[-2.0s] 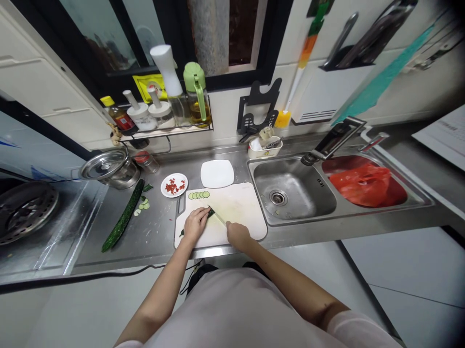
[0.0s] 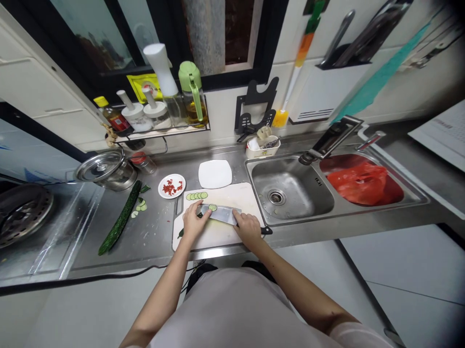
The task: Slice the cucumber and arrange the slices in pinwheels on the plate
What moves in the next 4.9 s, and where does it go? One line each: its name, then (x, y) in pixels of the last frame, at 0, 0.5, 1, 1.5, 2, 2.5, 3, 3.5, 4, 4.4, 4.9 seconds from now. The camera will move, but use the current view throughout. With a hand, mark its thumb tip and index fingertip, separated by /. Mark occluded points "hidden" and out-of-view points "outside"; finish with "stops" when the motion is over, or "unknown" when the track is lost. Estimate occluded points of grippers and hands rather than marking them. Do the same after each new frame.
kitchen knife with black handle: (230, 217) (232, 220) (240, 220) (240, 219) (240, 220) (235, 218) (226, 213) (218, 214) (217, 216) (221, 221) (221, 221)
thin round cucumber slice: (213, 207) (211, 204) (208, 195) stops
left hand: (208, 209)/(204, 201) (207, 204)/(207, 202) (207, 194)/(205, 192) (206, 194)/(206, 195) (195, 193)/(196, 192) (190, 207)/(191, 206) (203, 211)/(205, 209) (206, 213)/(209, 210) stops
right hand: (234, 224)/(234, 210) (238, 228)/(237, 215) (246, 228)/(244, 216) (247, 227)/(245, 216) (246, 227)/(245, 217) (241, 223)/(239, 216) (230, 218)/(230, 222) (223, 220)/(223, 220) (221, 221)/(222, 221) (228, 228)/(226, 227) (227, 227)/(225, 226)

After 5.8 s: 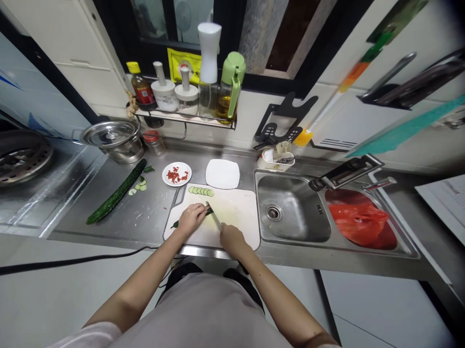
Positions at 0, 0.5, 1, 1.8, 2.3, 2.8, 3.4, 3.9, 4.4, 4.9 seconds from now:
kitchen knife with black handle: (218, 224) (219, 225) (218, 224) (217, 222) (216, 221) (220, 228) (217, 222) (230, 216) (234, 219) (239, 228)
thin round cucumber slice: hidden hidden hidden hidden hidden hidden hidden (217, 203) (217, 204) (221, 212)
left hand: (206, 211)/(210, 210) (206, 211)/(209, 210) (206, 211)/(209, 210) (207, 211)/(209, 211) (206, 211)/(209, 211) (207, 211)/(209, 210) (207, 211)/(209, 210) (204, 205)/(206, 201) (217, 206)/(213, 194) (221, 214)/(221, 210)
right hand: (225, 232)/(222, 231) (225, 234)/(223, 233) (223, 231)/(221, 229) (223, 231)/(220, 228) (224, 233)/(220, 230) (226, 237)/(224, 234) (224, 229)/(222, 228) (236, 226)/(234, 217) (239, 229)/(239, 213) (243, 237)/(243, 222)

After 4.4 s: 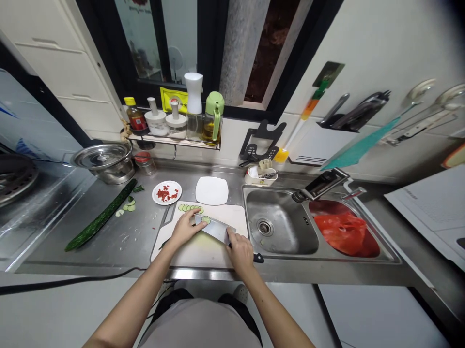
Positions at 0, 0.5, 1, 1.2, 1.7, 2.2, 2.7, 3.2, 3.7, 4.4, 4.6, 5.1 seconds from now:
kitchen knife with black handle: (223, 234) (228, 243) (232, 243) (233, 243) (232, 242) (231, 242) (225, 240) (219, 238) (209, 233) (205, 233) (205, 234) (208, 240)
thin round cucumber slice: (206, 219) (209, 228) (204, 213) stops
left hand: (205, 222)/(201, 210) (209, 230)/(209, 225) (203, 213)/(204, 211) (202, 209)/(203, 207) (202, 208)/(202, 208) (195, 206)/(196, 205) (185, 223)/(187, 222) (194, 227)/(196, 225) stops
right hand: (228, 244)/(228, 228) (232, 252)/(231, 237) (238, 255)/(238, 240) (238, 254)/(238, 240) (238, 253)/(238, 240) (238, 253)/(237, 240) (233, 248)/(231, 238) (224, 243)/(223, 241) (212, 237)/(211, 237) (209, 239)/(208, 239) (210, 242)/(208, 241) (214, 249)/(212, 247)

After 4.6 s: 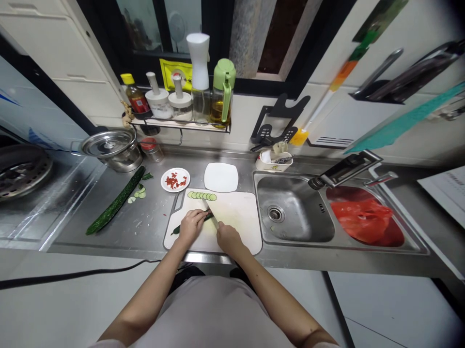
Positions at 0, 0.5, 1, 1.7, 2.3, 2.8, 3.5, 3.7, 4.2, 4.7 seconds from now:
right hand: (221, 230)/(219, 229) (225, 237)/(223, 235) (221, 230)/(218, 229) (222, 233)/(219, 232) (221, 232)/(218, 231) (222, 234)/(219, 233) (224, 238)/(220, 236) (224, 240)/(221, 238) (221, 232)/(218, 230) (225, 237)/(223, 236)

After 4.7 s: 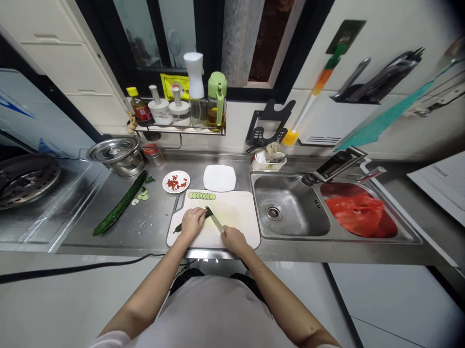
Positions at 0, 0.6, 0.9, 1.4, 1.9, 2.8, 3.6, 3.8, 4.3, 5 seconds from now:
kitchen knife with black handle: (219, 226) (228, 223) (231, 223) (236, 228) (237, 226) (239, 220) (236, 218) stops
short cut cucumber: (192, 221) (193, 220) (193, 220) (193, 220) (193, 220) (193, 220) (175, 208) (164, 204) stops
thin round cucumber slice: hidden (214, 210) (215, 211) (214, 201) (216, 196) stops
left hand: (205, 213)/(208, 210) (207, 207)/(205, 202) (214, 213)/(213, 207) (210, 202)/(212, 200) (212, 196)/(215, 194) (203, 203)/(204, 200) (184, 210)/(181, 201) (172, 205)/(169, 197) (170, 206)/(169, 196) (182, 198)/(180, 191)
right hand: (225, 232)/(223, 232) (235, 231)/(234, 217) (237, 232)/(235, 218) (243, 237)/(241, 225) (245, 237)/(242, 224) (246, 230)/(244, 220) (242, 226)/(241, 219) stops

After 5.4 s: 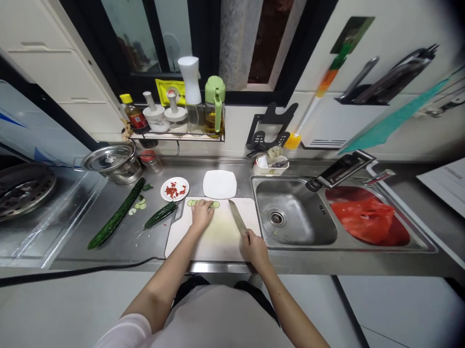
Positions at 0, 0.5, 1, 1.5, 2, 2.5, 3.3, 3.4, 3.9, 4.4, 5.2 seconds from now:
kitchen knife with black handle: (241, 226) (241, 228) (233, 234) (230, 239) (230, 238) (229, 234) (229, 235) (229, 236) (226, 235) (229, 238) (229, 238)
thin round cucumber slice: (217, 204) (217, 206) (210, 219) stops
left hand: (213, 207)/(213, 202) (214, 205)/(216, 204) (206, 217)/(208, 216) (204, 216)/(207, 215) (205, 216)/(207, 215) (206, 216)/(206, 215) (206, 216)/(206, 215) (206, 218)/(206, 216) (207, 220)/(207, 218) (205, 220)/(208, 217) (207, 220)/(211, 219)
right hand: (246, 234)/(245, 235) (246, 234)/(245, 235) (241, 241)/(240, 241) (238, 246)/(237, 246) (239, 246)/(236, 245) (238, 241)/(235, 240) (239, 243)/(235, 242) (240, 245)/(236, 243) (235, 243)/(232, 241) (238, 247)/(235, 246) (239, 247)/(235, 245)

